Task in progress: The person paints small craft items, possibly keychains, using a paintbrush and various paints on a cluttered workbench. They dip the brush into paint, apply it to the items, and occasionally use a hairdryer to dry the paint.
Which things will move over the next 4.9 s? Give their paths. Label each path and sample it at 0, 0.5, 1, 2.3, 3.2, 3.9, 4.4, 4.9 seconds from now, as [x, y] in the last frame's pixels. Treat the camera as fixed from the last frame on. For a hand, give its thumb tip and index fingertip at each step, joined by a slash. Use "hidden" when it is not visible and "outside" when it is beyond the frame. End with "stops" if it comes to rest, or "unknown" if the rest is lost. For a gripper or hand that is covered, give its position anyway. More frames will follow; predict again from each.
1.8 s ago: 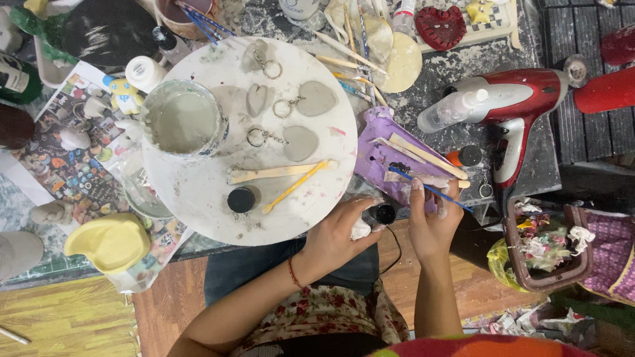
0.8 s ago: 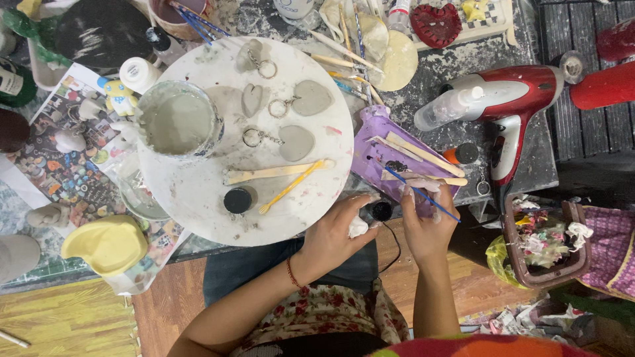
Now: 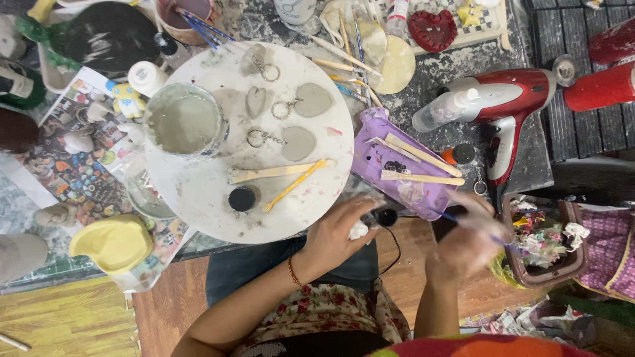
blue paintbrush: [476, 230] [397, 254] hidden hidden [472, 222] [503, 113] [526, 29] [477, 110]
small dark paint bottle: [383, 216] [356, 239] [323, 220] [417, 218] [456, 219] [487, 39] [465, 65] [465, 65]
black bottle cap: [241, 199] [241, 199] [232, 200] [396, 211] [443, 215] [479, 35] [471, 60] [471, 60]
crumpled white tissue: [358, 230] [325, 265] [225, 226] [359, 223] [405, 226] [392, 195] [387, 201] [382, 206]
left hand: [379, 230]/[376, 199] [358, 270]/[347, 224] [244, 219]/[219, 189] [395, 237]/[396, 199] [441, 236]/[452, 192] [401, 195]/[409, 176] [365, 214]/[379, 193] [370, 201]/[374, 191]
right hand: [468, 226]/[462, 215] [366, 245]/[375, 219] [324, 232]/[333, 210] [421, 221]/[425, 207] [442, 228]/[453, 204] [472, 56]/[501, 13] [497, 52]/[513, 33] [435, 116]/[465, 93]

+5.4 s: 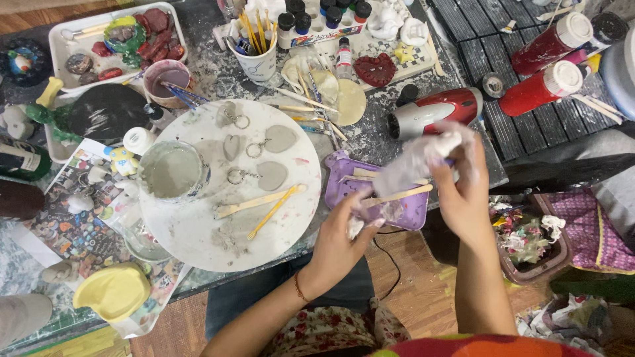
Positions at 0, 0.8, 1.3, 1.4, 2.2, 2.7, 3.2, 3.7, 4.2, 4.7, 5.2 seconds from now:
blue paintbrush: [449, 163] [488, 226] [459, 221] [454, 220] [411, 212] [393, 219] hidden hidden hidden hidden hidden
clear spray bottle: [412, 164] [447, 228] [398, 225] [384, 227] [396, 245] [398, 221] [385, 223] [378, 220] [378, 223] [381, 223] [385, 224]
crumpled white tissue: [354, 227] [341, 233] [334, 236] stops
left hand: [380, 229]/[369, 191] [342, 227]/[334, 200] [344, 231]/[342, 216] [345, 232]/[338, 220] [344, 234]/[335, 223] [344, 231]/[336, 226] stops
right hand: [433, 159]/[442, 130] [452, 226]/[484, 185] [385, 236]/[396, 208] [376, 243]/[384, 216] [379, 242]/[383, 205] [385, 225]/[391, 196] [375, 232]/[379, 207] [372, 232]/[374, 207] [371, 236]/[381, 214] [376, 240]/[381, 211] [380, 243]/[384, 213]

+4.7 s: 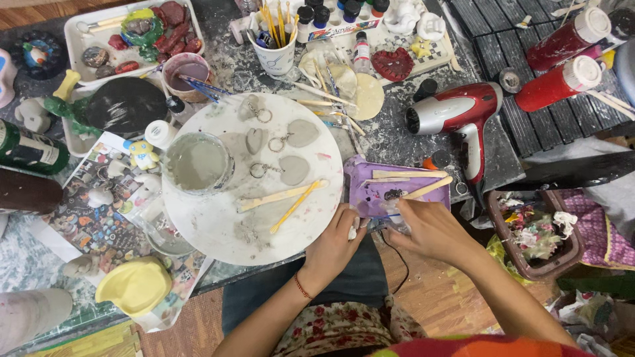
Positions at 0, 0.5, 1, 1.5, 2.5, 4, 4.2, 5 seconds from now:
blue paintbrush: hidden hidden [388, 243] [462, 245] [417, 235] [415, 235] stops
clear spray bottle: [396, 216] [400, 217] [378, 235] [353, 245] [353, 230] stops
left hand: [365, 224]/[354, 221] [365, 225]/[356, 220] [377, 265]/[364, 216] [364, 263]/[356, 222] [366, 245]/[351, 211] stops
right hand: [393, 232]/[398, 204] [396, 236]/[401, 206] [363, 248]/[381, 219] [450, 230]/[432, 222] [403, 220]/[396, 217] stops

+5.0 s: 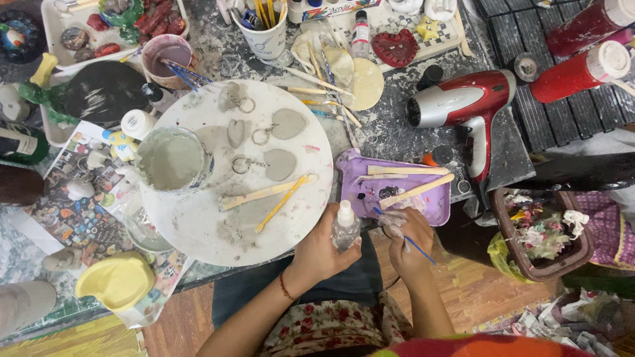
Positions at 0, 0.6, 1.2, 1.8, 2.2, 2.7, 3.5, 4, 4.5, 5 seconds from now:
left hand: [358, 243]/[343, 209] [358, 243]/[343, 208] [359, 243]/[344, 208] [359, 242]/[344, 207] [358, 248]/[344, 205] [361, 248]/[346, 217] [368, 250]/[366, 206] [363, 229]/[354, 192] [359, 225]/[354, 193] [359, 231]/[356, 197]
right hand: [394, 221]/[386, 219] [395, 222]/[385, 218] [394, 224]/[385, 219] [389, 221]/[384, 217] [396, 221]/[386, 216] [395, 221]/[387, 217] [408, 225]/[395, 215] [403, 220]/[389, 214] stops

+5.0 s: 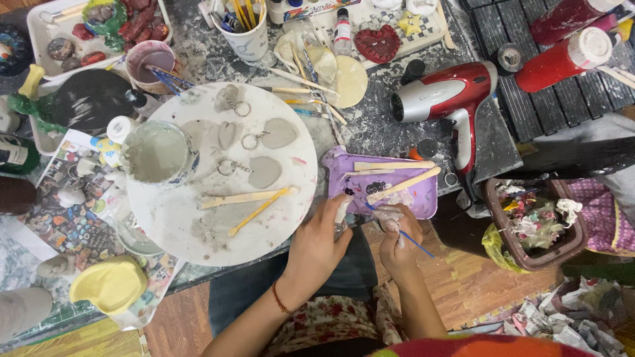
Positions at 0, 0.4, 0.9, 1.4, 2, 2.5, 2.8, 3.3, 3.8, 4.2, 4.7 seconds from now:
blue paintbrush: [400, 231] [401, 231] [401, 229] [401, 229] [396, 227] [389, 211] [394, 216] [395, 222] stops
right hand: [392, 221]/[381, 211] [392, 220]/[381, 211] [393, 219]/[381, 211] [391, 216]/[379, 209] [382, 213]/[376, 209] [374, 198]/[370, 199] [380, 204]/[375, 203] [382, 210]/[377, 208] stops

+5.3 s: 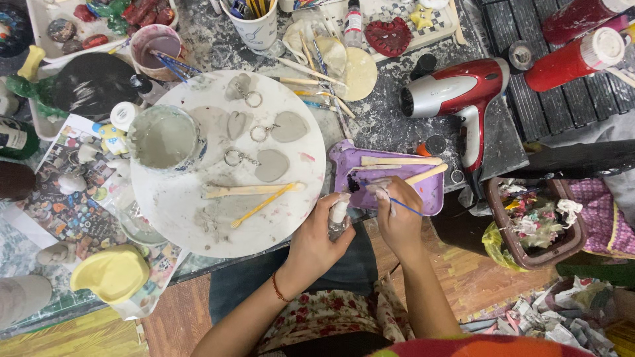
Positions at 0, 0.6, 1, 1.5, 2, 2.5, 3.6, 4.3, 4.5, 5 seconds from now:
blue paintbrush: [393, 199] [397, 209] [396, 217] [396, 221] [396, 224] [394, 226] [394, 227] [396, 225] [394, 225] [392, 207]
right hand: [380, 187]/[372, 187] [388, 198]/[380, 196] [382, 203]/[377, 202] [381, 204]/[377, 204] [383, 208]/[375, 204] [377, 210]/[372, 206] [380, 212]/[375, 208] [382, 209]/[378, 203] [383, 210]/[379, 206] [380, 196]/[374, 193]

